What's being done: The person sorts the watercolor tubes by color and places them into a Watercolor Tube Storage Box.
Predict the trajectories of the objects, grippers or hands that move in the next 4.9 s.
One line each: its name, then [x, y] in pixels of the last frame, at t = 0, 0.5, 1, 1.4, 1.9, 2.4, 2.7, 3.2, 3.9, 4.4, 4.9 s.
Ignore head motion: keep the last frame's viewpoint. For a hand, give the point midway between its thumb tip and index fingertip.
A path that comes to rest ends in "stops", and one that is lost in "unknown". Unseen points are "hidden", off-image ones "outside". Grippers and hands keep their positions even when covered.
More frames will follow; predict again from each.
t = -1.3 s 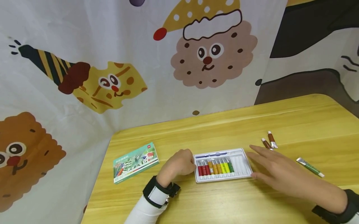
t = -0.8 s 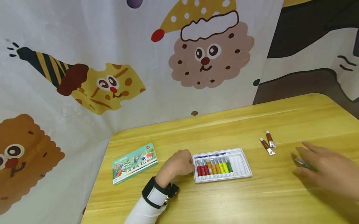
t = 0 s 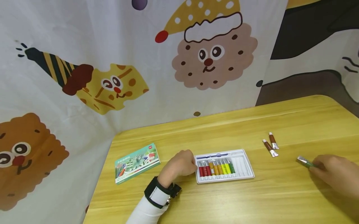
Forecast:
dark green paint tube: [308, 164] [293, 152] [268, 146] [245, 156] [236, 164] stops
brown paint tube: [273, 140] [273, 140] [273, 140] [273, 140] [273, 140] [273, 140] [273, 140] [273, 140] [273, 140] [273, 144] [279, 143]
right hand: [316, 170] [299, 159] [271, 153] [248, 161] [237, 167] [238, 170] [238, 171] [239, 173] [250, 161] [275, 144] [283, 145]

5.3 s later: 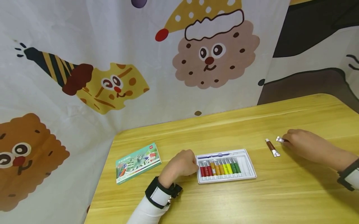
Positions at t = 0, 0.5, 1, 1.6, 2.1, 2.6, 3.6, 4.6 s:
brown paint tube: [283, 141] [286, 142] [283, 135] [258, 144] [243, 158] [241, 161] [241, 164] [241, 166]
right hand: [287, 144] [289, 147] [283, 140] [259, 147] [243, 161] [240, 162] [240, 166] [246, 173]

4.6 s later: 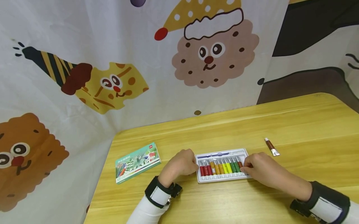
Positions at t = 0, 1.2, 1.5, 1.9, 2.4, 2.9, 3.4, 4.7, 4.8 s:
brown paint tube: [271, 146] hidden hidden [274, 151] [272, 146] [274, 145] [271, 139] [250, 159] [249, 159]
right hand: [246, 173] [261, 156] [271, 151] [277, 148] [278, 148] [279, 150] [272, 143] [247, 164] [248, 164]

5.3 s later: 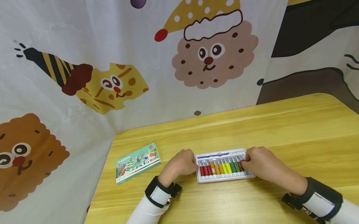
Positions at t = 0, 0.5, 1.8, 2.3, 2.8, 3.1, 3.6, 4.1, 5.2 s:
left hand: [196, 171] [196, 171] [197, 171] [197, 171] [198, 171] [196, 171] [179, 150] [130, 157] [124, 170]
right hand: [247, 166] [249, 167] [255, 160] [253, 164] [253, 164] [253, 165] [254, 166] [255, 167] [258, 163]

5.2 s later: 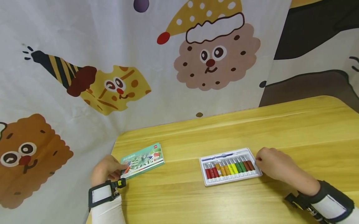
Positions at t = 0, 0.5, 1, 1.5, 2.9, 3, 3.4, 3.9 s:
white plastic paint tray: [230, 167] [240, 161] [244, 155] [246, 150] [236, 149] stops
teal illustrated box sleeve: [142, 161] [152, 157] [162, 155] [170, 154] [186, 153] stops
left hand: [126, 170] [136, 162] [143, 159] [151, 158] [166, 157] stops
right hand: [260, 166] [268, 158] [273, 153] [275, 149] [264, 151] stops

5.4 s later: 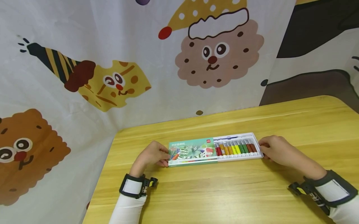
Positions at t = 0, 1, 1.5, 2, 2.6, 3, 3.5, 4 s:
teal illustrated box sleeve: [192, 152] [194, 152] [197, 152] [198, 152] [199, 152] [201, 153] [203, 154] [206, 155]
left hand: [172, 156] [174, 156] [177, 156] [178, 157] [180, 157] [181, 158] [183, 158] [185, 159]
right hand: [261, 148] [260, 146] [259, 146] [258, 147] [257, 148] [255, 149] [253, 151] [252, 153]

